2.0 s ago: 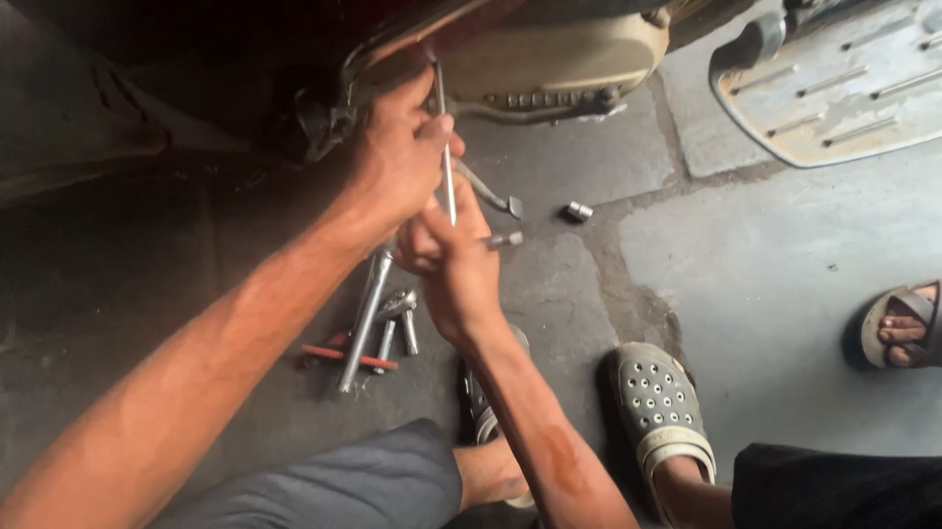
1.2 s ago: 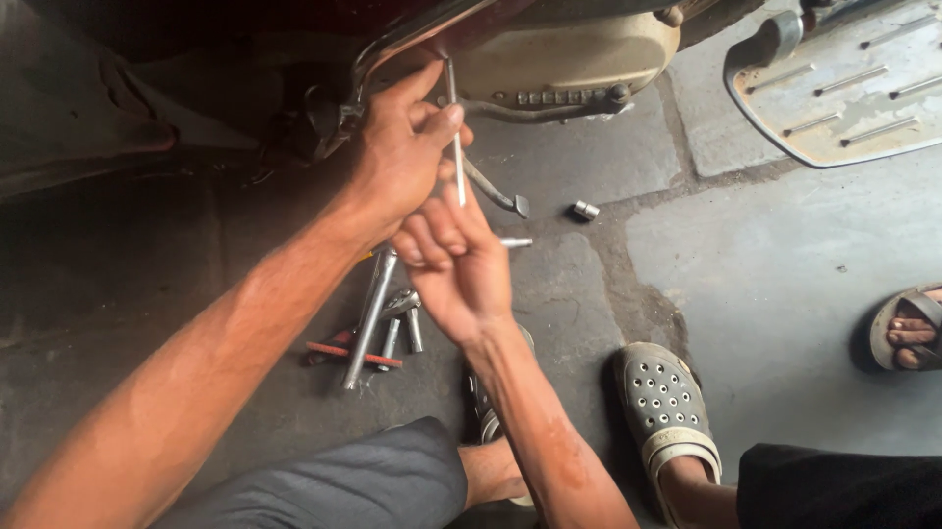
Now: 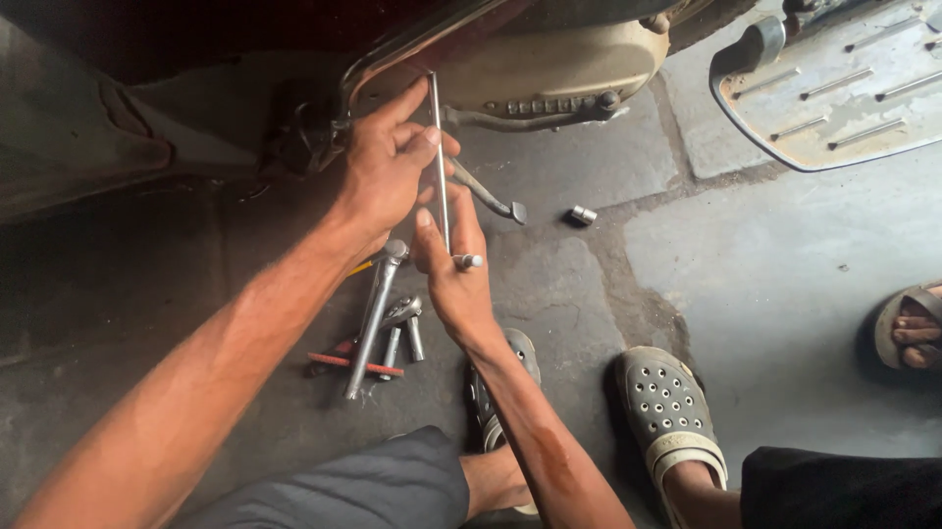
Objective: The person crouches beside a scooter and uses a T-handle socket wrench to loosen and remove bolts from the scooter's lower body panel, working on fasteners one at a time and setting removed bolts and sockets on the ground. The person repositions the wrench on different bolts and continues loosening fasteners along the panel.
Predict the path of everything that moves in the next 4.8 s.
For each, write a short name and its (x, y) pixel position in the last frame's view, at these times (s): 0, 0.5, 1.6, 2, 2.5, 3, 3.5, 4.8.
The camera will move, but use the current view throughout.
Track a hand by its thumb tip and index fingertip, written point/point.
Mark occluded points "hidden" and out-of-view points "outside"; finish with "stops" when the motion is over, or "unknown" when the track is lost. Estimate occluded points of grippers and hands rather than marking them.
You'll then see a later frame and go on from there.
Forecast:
T-handle socket wrench: (440, 173) (441, 173) (576, 257) (549, 242) (550, 243) (540, 213) (541, 206) (520, 213)
kick-start lever: (565, 118) (565, 118) (565, 118) (565, 118) (587, 133) (587, 135) (593, 130) (592, 127)
left hand: (437, 134)/(424, 80) (440, 129)/(426, 72) (585, 175)/(590, 150) (628, 206)/(664, 150) (616, 201)/(603, 196) (647, 198)/(629, 211) (626, 207)/(629, 212) (628, 218)/(620, 216)
right hand: (418, 216)/(419, 198) (423, 209)/(446, 160) (607, 300)/(580, 303) (559, 305)/(542, 305) (555, 293)/(536, 305) (560, 276)/(538, 287) (553, 258)/(531, 267) (508, 278)/(502, 264)

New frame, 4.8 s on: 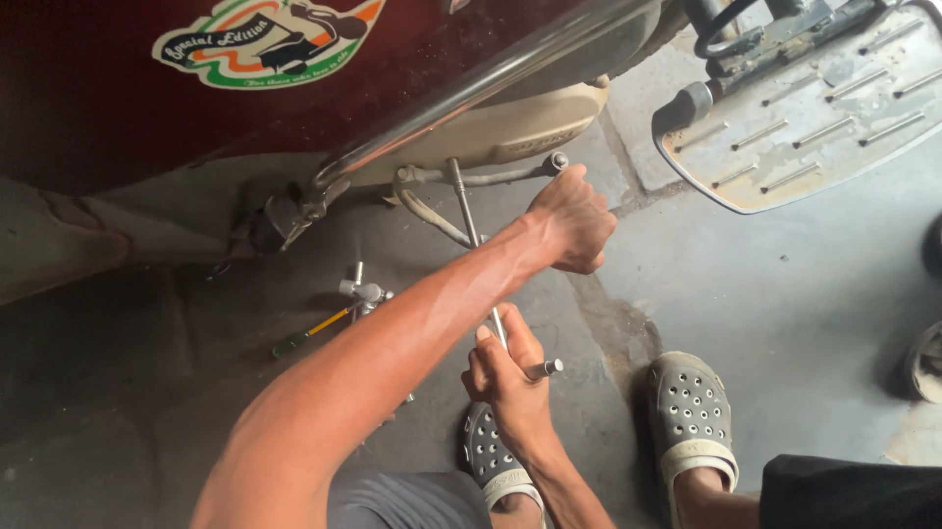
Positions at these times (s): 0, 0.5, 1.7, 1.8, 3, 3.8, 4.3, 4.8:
T-handle socket wrench: (481, 269) (485, 260) (477, 237) (461, 245) (490, 275) (491, 274) (497, 263) (487, 252)
kick-start lever: (533, 172) (523, 191) stops
left hand: (581, 246)/(573, 243) (595, 382)/(557, 384) (493, 348)/(496, 386) (512, 340)/(511, 354) (496, 260)/(493, 236) (494, 255)/(478, 215) (612, 369)/(558, 389) (563, 350)/(538, 370)
right hand: (481, 334)/(473, 319) (490, 339)/(490, 311) (494, 364)/(486, 342) (499, 352)/(493, 328) (505, 337)/(486, 339) (487, 341)/(480, 332) (525, 375)/(511, 361) (528, 368)/(514, 375)

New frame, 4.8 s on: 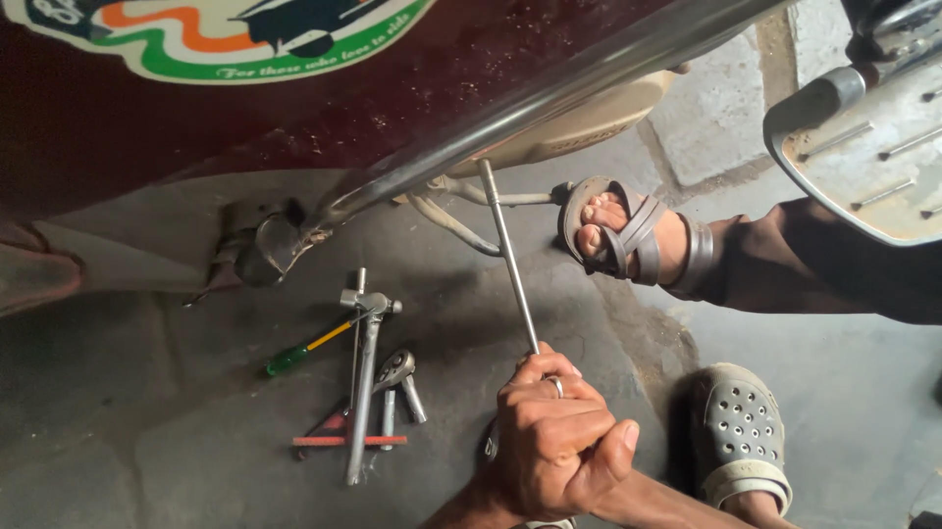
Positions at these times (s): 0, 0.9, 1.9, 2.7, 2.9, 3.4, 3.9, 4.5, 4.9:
T-handle socket wrench: (514, 275) (536, 297) (546, 322) (541, 321) (543, 321) (552, 332) (546, 333) (520, 312) (505, 306)
kick-start lever: (539, 197) (539, 197) (539, 197) (539, 197) (539, 197) (539, 197) (539, 197) (563, 170) (546, 177)
left hand: (626, 429)/(589, 446) (544, 297)/(549, 286) (536, 283)/(543, 257) (539, 276)/(529, 260) (547, 271)/(534, 264) (536, 270)/(535, 249) (533, 263)/(532, 256) (519, 242)/(519, 248) (514, 252)/(511, 256)
right hand: (559, 411)/(539, 413) (535, 378)/(538, 356) (563, 398)/(540, 408) (546, 403)/(559, 414) (557, 402)/(555, 416) (568, 378)/(560, 400) (573, 410)/(567, 426) (600, 206)/(590, 198) (571, 175)/(598, 170)

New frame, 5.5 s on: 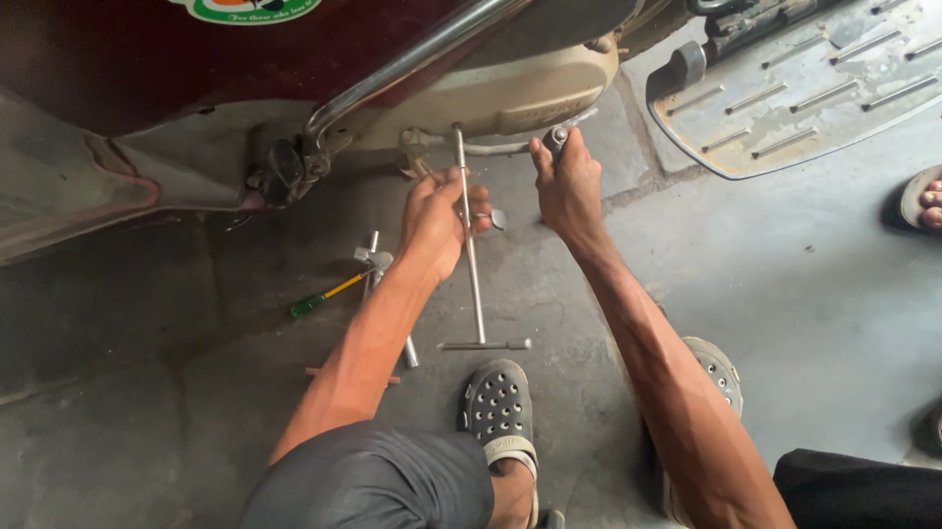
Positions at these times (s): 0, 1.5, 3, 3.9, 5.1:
T-handle socket wrench: (471, 247) (421, 190) (403, 321) (665, 283) (654, 197)
kick-start lever: (525, 147) (532, 151) (518, 149) (561, 156) (561, 156)
left hand: (457, 174)/(466, 178) (467, 137)/(455, 138) (445, 283)/(435, 287) (728, 195)/(726, 233) (628, 145)/(626, 145)
right hand: (534, 140)/(553, 143) (532, 142)/(552, 146) (525, 144)/(541, 140) (648, 355)/(613, 305) (687, 237)/(670, 242)

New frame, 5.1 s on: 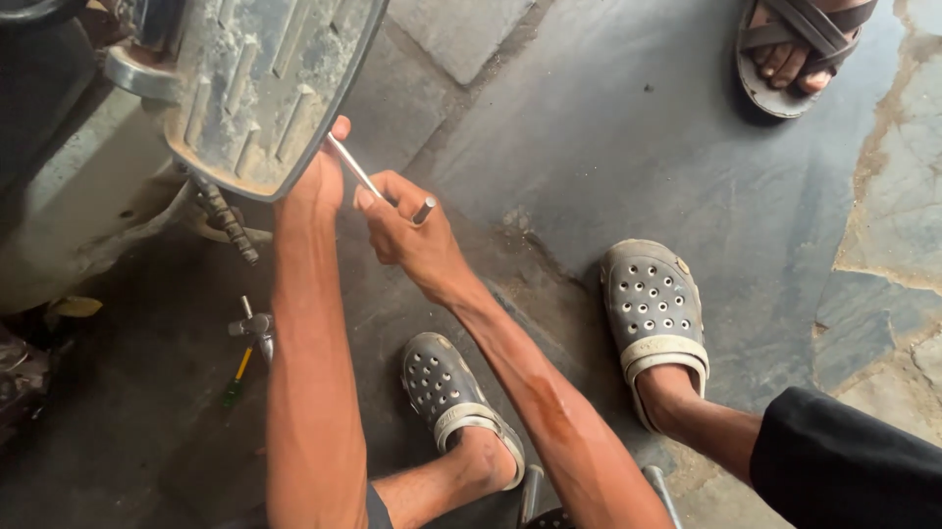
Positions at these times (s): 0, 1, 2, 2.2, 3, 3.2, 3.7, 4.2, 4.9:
T-handle socket wrench: (341, 151) hidden (372, 171) (385, 179) (340, 152) (330, 153) (346, 171) (347, 186) (342, 214)
left hand: (299, 100)/(298, 101) (472, 208)/(446, 232) (381, 167)/(389, 170) (378, 158)/(386, 165) (360, 155)/(370, 156) (359, 152)/(373, 148) (357, 147)/(362, 141) (341, 144)/(336, 123) (298, 117)/(309, 106)
right hand: (364, 195)/(360, 207) (372, 205)/(373, 203) (414, 194)/(398, 181) (433, 249)/(420, 225) (444, 220)/(452, 192) (396, 259)/(365, 244) (422, 253)/(389, 225) (413, 277)/(386, 244) (403, 314)/(382, 263)

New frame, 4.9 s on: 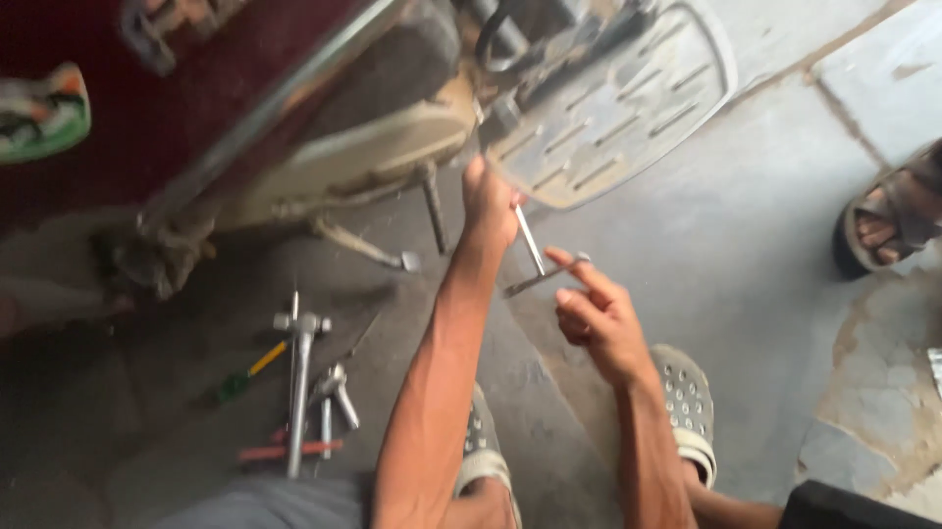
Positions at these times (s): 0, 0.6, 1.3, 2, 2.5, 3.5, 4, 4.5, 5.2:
T-handle socket wrench: (518, 213) (515, 193) (514, 179) (521, 186) (526, 230) (508, 240) (535, 202) (548, 234) (487, 223)
left hand: (503, 140)/(513, 136) (485, 133)/(496, 141) (495, 141)/(512, 143) (526, 146)/(526, 149) (521, 196)/(526, 197) (491, 202)/(494, 207) (457, 127)/(475, 112) (468, 149)/(487, 139) (407, 175)/(388, 171)
right hand: (561, 294)/(548, 255) (577, 226)/(564, 234) (525, 225)/(533, 239) (529, 227)/(547, 230) (486, 83)/(489, 89) (560, 293)/(520, 288) (578, 231)/(555, 240) (563, 231)/(544, 238) (536, 252)/(520, 259)

